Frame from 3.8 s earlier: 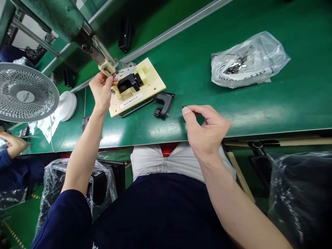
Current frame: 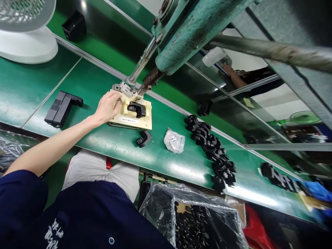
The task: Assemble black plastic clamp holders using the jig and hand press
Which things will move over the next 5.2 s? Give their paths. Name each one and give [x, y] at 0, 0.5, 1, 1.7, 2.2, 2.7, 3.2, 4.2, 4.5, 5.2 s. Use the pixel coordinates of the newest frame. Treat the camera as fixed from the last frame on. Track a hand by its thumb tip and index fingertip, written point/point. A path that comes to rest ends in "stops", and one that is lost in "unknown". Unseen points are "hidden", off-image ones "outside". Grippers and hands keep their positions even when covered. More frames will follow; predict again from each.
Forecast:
black plastic clamp body: [137, 109] [137, 109] [137, 109] [137, 109] [139, 103] [137, 153] [133, 166] [131, 168] [133, 169] [149, 162]
small black knob with metal pin: hidden hidden hidden hidden hidden [133, 155] [130, 168] [128, 171] [128, 170] [124, 161]
left hand: [118, 102]/[122, 100] [99, 119]/[103, 118] [104, 122]/[105, 122] [93, 142]/[95, 145] [77, 152]/[78, 148] [127, 158]/[129, 142] [133, 167]/[134, 153] [131, 168]/[134, 154] [135, 172]/[136, 154] [126, 165]/[127, 153]

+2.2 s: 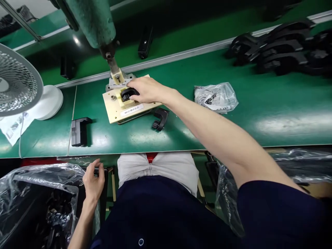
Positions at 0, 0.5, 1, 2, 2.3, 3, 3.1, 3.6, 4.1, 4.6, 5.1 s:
black plastic clamp body: [130, 93] [142, 145] [147, 159] [146, 162] [147, 163] [166, 148] [166, 148] [110, 139] hidden outside hidden
small black knob with metal pin: hidden [134, 149] [140, 163] [139, 166] [138, 166] [137, 157] [132, 155] [132, 145] [132, 138] [128, 142] hidden
left hand: [101, 163]/[101, 160] [128, 154]/[127, 137] [141, 160]/[140, 146] [141, 163]/[140, 147] [146, 165]/[141, 146] [141, 161]/[138, 148] [137, 156]/[134, 146] [132, 138]/[134, 135] [131, 135]/[134, 139] [129, 137]/[133, 138] [124, 140]/[127, 143]
right hand: [130, 95]/[130, 91] [142, 147]/[143, 135] [146, 164]/[150, 156] [144, 168]/[148, 159] [145, 167]/[149, 157] [158, 156]/[162, 138] [159, 153]/[164, 135] [104, 127]/[111, 135] outside [29, 54]/[32, 69] [76, 133]/[73, 128]

